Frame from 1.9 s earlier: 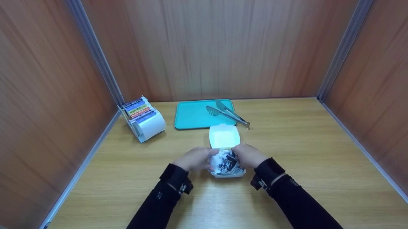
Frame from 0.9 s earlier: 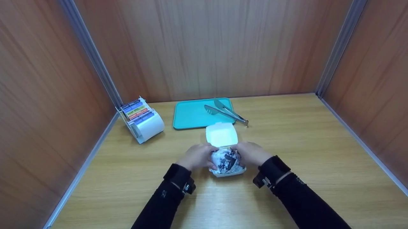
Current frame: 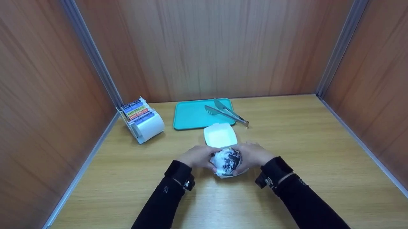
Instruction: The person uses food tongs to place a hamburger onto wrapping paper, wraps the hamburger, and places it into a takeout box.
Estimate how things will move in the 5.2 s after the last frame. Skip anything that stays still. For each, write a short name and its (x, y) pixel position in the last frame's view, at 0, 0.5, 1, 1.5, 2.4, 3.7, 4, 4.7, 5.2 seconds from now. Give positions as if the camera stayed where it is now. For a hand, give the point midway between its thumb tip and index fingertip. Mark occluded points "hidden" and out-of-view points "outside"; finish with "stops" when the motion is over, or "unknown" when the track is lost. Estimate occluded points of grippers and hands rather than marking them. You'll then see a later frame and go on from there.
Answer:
left hand: (218, 160) (219, 162) (219, 161) (216, 167) (217, 172) (218, 152) (216, 155) (210, 148) (212, 135)
right hand: (228, 163) (226, 164) (227, 163) (229, 161) (230, 165) (234, 162) (235, 160) (238, 147) (237, 132)

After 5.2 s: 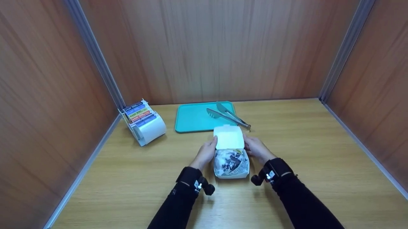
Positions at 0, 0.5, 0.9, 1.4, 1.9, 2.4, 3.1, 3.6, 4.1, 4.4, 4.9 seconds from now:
red and white clamshell takeout box: (230, 151) (231, 150) (230, 158) (229, 164) stops
left hand: (214, 139) (211, 137) (208, 146) (212, 156) (215, 166) stops
right hand: (238, 136) (244, 134) (245, 142) (240, 152) (237, 165) (239, 164) (238, 166) (237, 168) (237, 169) (237, 170) (234, 167)

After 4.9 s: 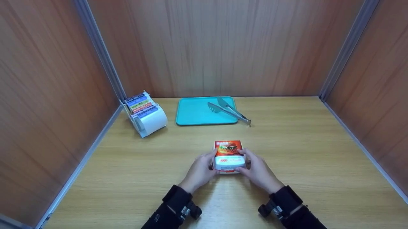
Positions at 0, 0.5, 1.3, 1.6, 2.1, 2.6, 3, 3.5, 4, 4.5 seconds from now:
red and white clamshell takeout box: (229, 157) (228, 155) (226, 141) (226, 137) (229, 136) stops
left hand: (215, 160) (215, 157) (213, 141) (213, 137) (216, 137) stops
right hand: (234, 160) (233, 158) (231, 140) (233, 135) stops

